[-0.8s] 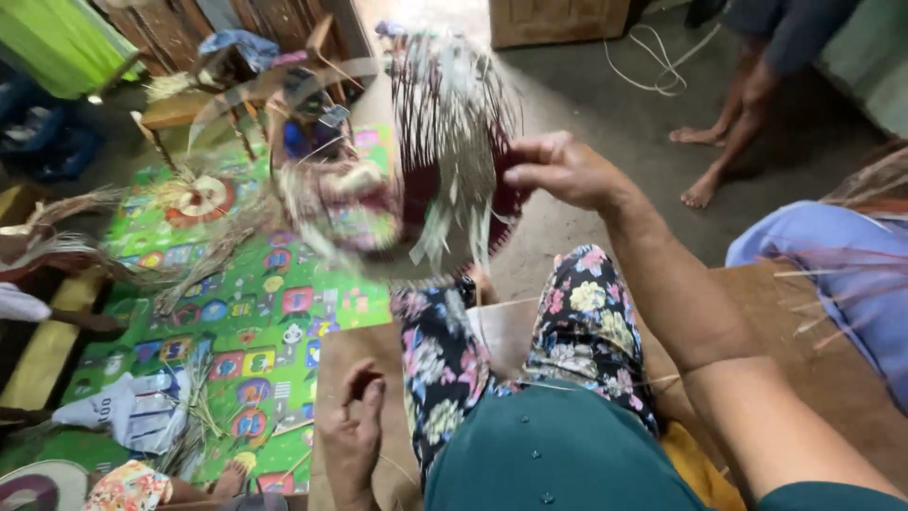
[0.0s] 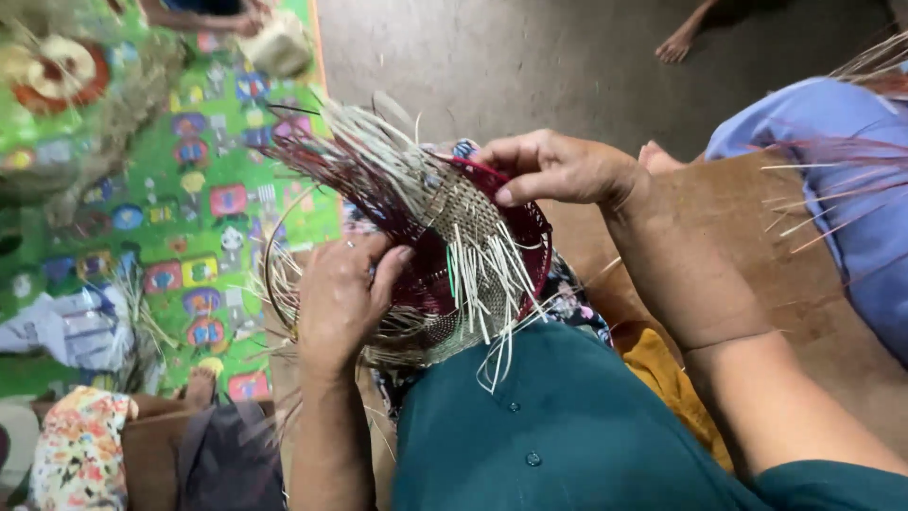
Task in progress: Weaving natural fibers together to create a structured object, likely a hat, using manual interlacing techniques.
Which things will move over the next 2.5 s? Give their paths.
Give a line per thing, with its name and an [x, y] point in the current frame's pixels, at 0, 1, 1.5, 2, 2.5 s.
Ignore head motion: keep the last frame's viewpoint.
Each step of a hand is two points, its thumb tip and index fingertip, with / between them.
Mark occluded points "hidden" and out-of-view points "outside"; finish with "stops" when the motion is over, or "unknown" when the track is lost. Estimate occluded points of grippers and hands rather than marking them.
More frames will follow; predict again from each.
partly woven maroon and cream fiber hat: [440, 258] [433, 242] [421, 236] stops
left hand: [408, 253]/[388, 261] [396, 241]/[384, 260] [392, 241]/[376, 252] [386, 242]/[372, 251] [399, 246]/[378, 231]
right hand: [497, 202]/[469, 183] [466, 220]/[443, 164] [451, 208]/[435, 134] [441, 233]/[441, 231] [447, 228]/[436, 219]

